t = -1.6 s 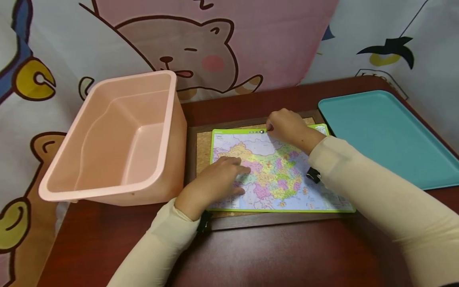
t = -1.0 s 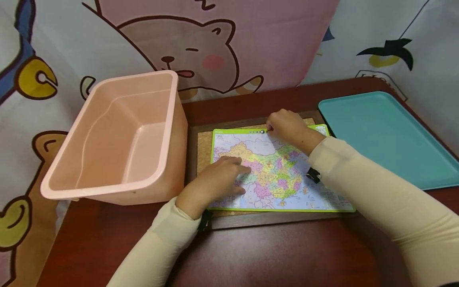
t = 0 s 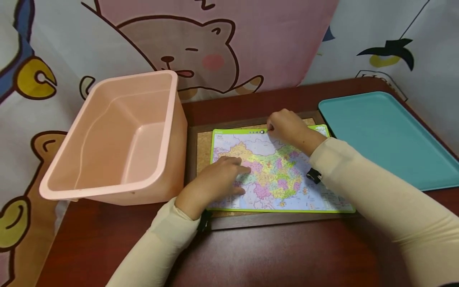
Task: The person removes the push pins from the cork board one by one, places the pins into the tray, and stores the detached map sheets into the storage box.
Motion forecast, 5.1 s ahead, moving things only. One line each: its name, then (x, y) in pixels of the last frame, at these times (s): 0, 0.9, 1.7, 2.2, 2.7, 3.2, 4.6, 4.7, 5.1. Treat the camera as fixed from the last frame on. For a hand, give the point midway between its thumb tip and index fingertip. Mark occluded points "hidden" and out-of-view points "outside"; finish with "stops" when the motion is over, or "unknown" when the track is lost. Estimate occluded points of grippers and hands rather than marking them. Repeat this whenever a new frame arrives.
silver push pin: (269, 131) (269, 131) (269, 130) (273, 127) (281, 126) (292, 123) (331, 120) (333, 120) (335, 123)
right hand: (276, 133) (276, 133) (275, 132) (279, 129) (287, 128) (298, 125) (337, 118) (339, 118) (342, 121)

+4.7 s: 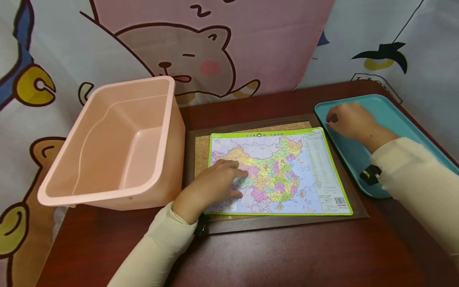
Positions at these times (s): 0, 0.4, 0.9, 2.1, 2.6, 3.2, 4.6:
right hand: (335, 121) (338, 124) (338, 124) (337, 125) (330, 119) (314, 122) (292, 128)

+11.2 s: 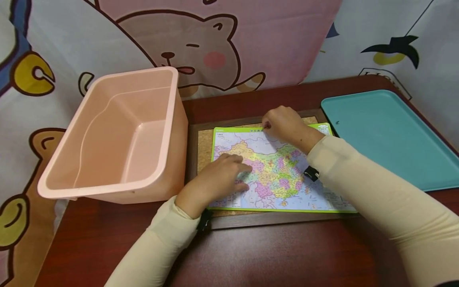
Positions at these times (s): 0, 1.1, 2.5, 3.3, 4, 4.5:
silver push pin: (264, 129) (265, 128) (284, 127) (308, 126) (327, 122) (339, 125)
right hand: (269, 131) (271, 131) (290, 128) (313, 125) (334, 122) (346, 125)

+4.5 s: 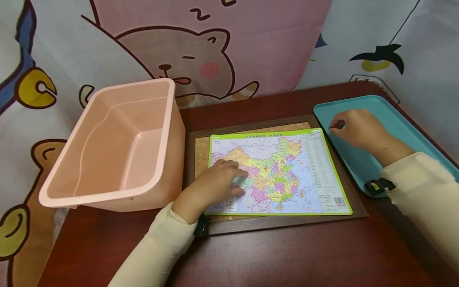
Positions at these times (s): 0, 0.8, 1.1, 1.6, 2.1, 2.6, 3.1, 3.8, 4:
right hand: (336, 129) (344, 134) (343, 135) (343, 134) (329, 131) (324, 132) (323, 130) (328, 131) unknown

